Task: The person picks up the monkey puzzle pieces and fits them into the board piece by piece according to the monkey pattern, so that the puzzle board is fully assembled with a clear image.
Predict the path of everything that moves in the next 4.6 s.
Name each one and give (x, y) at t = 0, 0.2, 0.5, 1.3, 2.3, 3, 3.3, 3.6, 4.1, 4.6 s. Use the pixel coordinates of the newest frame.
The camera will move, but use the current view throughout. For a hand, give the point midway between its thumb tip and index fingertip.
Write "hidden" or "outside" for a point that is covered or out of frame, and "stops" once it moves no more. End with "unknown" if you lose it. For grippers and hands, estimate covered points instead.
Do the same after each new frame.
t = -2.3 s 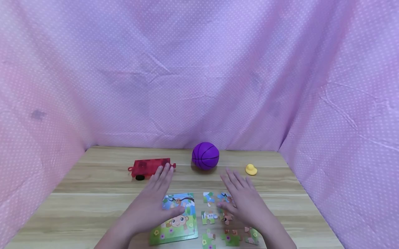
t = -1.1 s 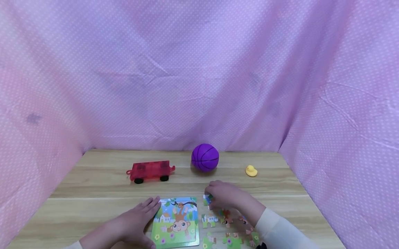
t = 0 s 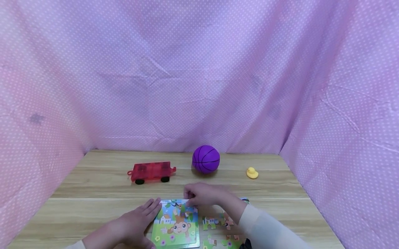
sky and cloud corner puzzle piece: (185, 206) (178, 209) (173, 209) (168, 208) stops
right hand: (184, 205) (176, 210) (174, 218) (171, 216) (160, 215) (163, 219) (182, 213) (207, 204) (219, 209) (221, 208)

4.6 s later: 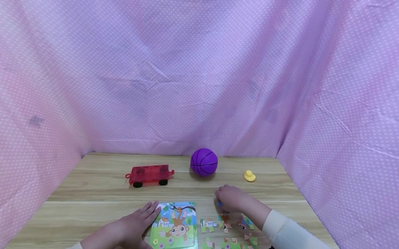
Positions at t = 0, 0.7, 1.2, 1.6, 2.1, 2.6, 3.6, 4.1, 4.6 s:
monkey tail and branch puzzle piece: (221, 205) (218, 199) (208, 198) (184, 209) (174, 210) stops
right hand: (220, 211) (214, 200) (202, 198) (179, 209) (168, 212) (168, 215) stops

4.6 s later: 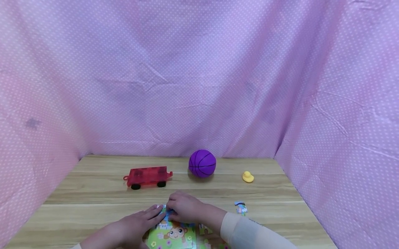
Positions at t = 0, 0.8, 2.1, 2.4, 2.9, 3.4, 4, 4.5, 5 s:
curved branch corner puzzle piece: (241, 207) (241, 207) (241, 207) (241, 207) (241, 207) (242, 207) (242, 207) (235, 199) (209, 203)
right hand: (165, 219) (165, 219) (177, 223) (180, 222) (202, 214) (247, 213) (243, 212) (239, 202) (207, 206)

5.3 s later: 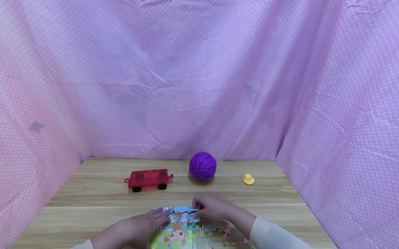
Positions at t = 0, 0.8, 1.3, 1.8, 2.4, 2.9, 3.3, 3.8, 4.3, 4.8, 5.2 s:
right hand: (191, 216) (186, 219) (187, 219) (183, 222) (181, 219) (179, 221) (179, 223) (180, 234) (179, 236) (183, 234) (203, 234)

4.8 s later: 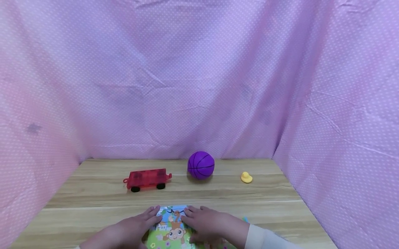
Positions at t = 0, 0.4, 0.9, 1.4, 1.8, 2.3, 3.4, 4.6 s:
white house puzzle piece: (205, 229) (205, 229) (204, 228) (197, 221) (171, 227) (162, 229) stops
right hand: (181, 232) (201, 231) (204, 232) (195, 221) (171, 226) (164, 231) (159, 237) (162, 239)

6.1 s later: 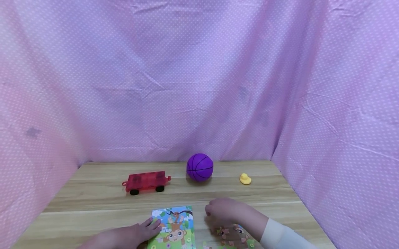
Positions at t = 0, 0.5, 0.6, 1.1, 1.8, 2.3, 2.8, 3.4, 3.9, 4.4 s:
monkey face center puzzle piece: (223, 232) (223, 232) (221, 231) (215, 223) (185, 229) (182, 230) (174, 230) stops
right hand: (209, 226) (218, 232) (218, 231) (211, 220) (180, 224) (178, 236) (171, 233) (164, 236) (165, 237) (167, 240)

